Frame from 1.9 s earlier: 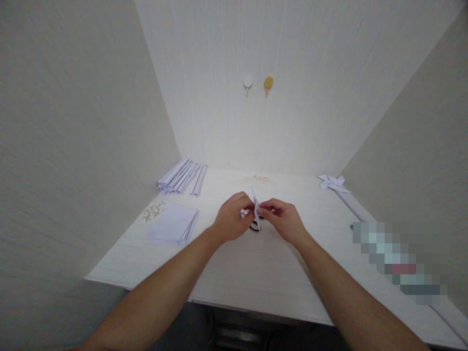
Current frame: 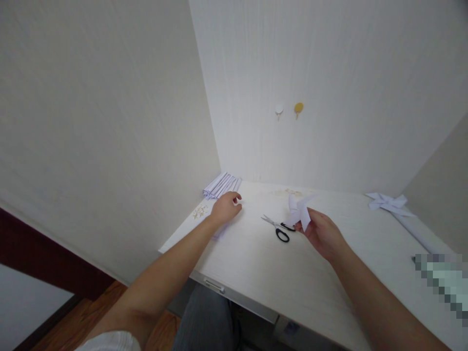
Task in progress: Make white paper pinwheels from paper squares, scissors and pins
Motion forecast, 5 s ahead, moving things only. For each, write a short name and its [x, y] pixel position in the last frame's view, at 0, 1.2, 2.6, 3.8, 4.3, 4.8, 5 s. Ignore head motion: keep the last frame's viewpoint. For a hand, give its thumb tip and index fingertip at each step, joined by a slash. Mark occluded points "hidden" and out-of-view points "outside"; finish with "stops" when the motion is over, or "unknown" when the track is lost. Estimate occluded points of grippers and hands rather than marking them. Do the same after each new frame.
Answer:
white paper pinwheel head: [300, 210] [298, 210] [315, 202] stops
rolled white paper stick: hidden [233, 186] [291, 202] stops
left hand: [239, 205]/[240, 200] [233, 194]/[230, 191] [284, 209]/[284, 212] [286, 209]/[290, 206] [285, 209]/[290, 203] stops
right hand: [300, 208]/[298, 217] [299, 209]/[299, 218] [318, 201]/[319, 206] [320, 202]/[321, 206] [318, 202]/[318, 206] [316, 202]/[317, 206] [315, 202]/[314, 206]

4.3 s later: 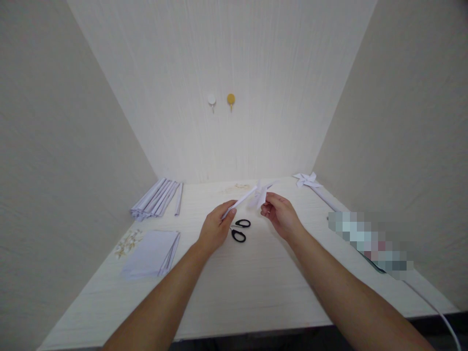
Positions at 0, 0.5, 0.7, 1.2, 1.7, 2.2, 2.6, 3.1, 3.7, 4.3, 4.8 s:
white paper pinwheel head: [260, 196] [259, 198] [258, 198] [252, 203] [246, 207] stops
rolled white paper stick: [240, 202] [239, 203] [238, 203] [233, 208] [229, 209] [228, 210] stops
right hand: [262, 196]/[263, 199] [261, 197]/[262, 200] [260, 197]/[260, 201] [254, 203]/[255, 206] [247, 211]/[248, 212] stops

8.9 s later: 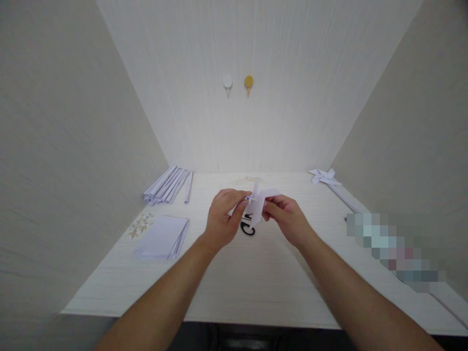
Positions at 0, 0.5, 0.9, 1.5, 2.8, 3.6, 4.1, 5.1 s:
right hand: [260, 202]/[259, 206] [260, 204]/[262, 207] [259, 203]/[260, 210] [259, 204]/[260, 209] [264, 202]/[268, 208] [261, 201]/[260, 206] [261, 202]/[260, 206] [258, 203]/[258, 210]

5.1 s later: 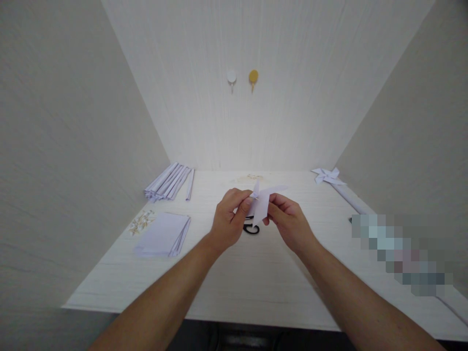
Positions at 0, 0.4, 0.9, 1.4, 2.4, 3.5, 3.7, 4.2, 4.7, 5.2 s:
white paper pinwheel head: [260, 200] [260, 196] [260, 195] [260, 199] [261, 202] [273, 201] [269, 201] [269, 192] [233, 171] [237, 162]
rolled white paper stick: [246, 202] [246, 201] [246, 200] [246, 201] [250, 198] [260, 198] [257, 198] [250, 199] [234, 212] [242, 208]
left hand: [251, 200]/[258, 198] [251, 200]/[258, 198] [249, 198]/[255, 195] [249, 199]/[256, 199] [255, 200]/[262, 204] [259, 200]/[264, 204] [258, 200]/[263, 204] [256, 200]/[261, 196] [233, 183]/[234, 185] [245, 196]/[244, 201]
right hand: [261, 202]/[261, 209] [264, 198]/[262, 203] [263, 201]/[260, 205] [262, 200]/[261, 210] [267, 206]/[259, 216] [269, 201]/[261, 212] [269, 201]/[261, 214] [272, 195]/[264, 202] [232, 228]/[233, 232] [239, 216]/[241, 225]

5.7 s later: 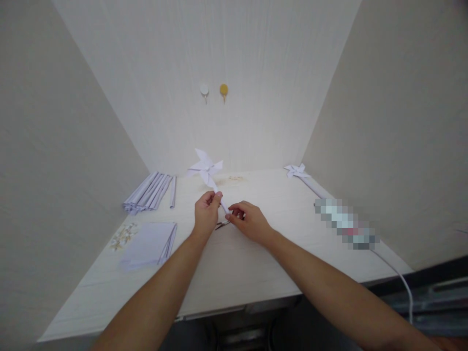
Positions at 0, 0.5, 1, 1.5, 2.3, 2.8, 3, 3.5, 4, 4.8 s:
white paper pinwheel head: [206, 169] [209, 166] [269, 158] [284, 168] [283, 172] stops
rolled white paper stick: [220, 200] [225, 194] [280, 180] [295, 184] [293, 188] stops
left hand: [221, 193]/[221, 199] [224, 196]/[225, 194] [229, 201]/[228, 194] [228, 203]/[227, 194] [228, 205]/[226, 194] [220, 201]/[221, 194] [217, 200]/[218, 194] [218, 207]/[220, 205] [146, 255]/[148, 248] [152, 267]/[152, 262]
right hand: [226, 216]/[227, 211] [233, 212]/[233, 215] [282, 193]/[283, 197] [296, 195]/[300, 194] [294, 195]/[298, 193] [233, 200]/[233, 203] [232, 203]/[233, 205] [231, 209]/[232, 210] stops

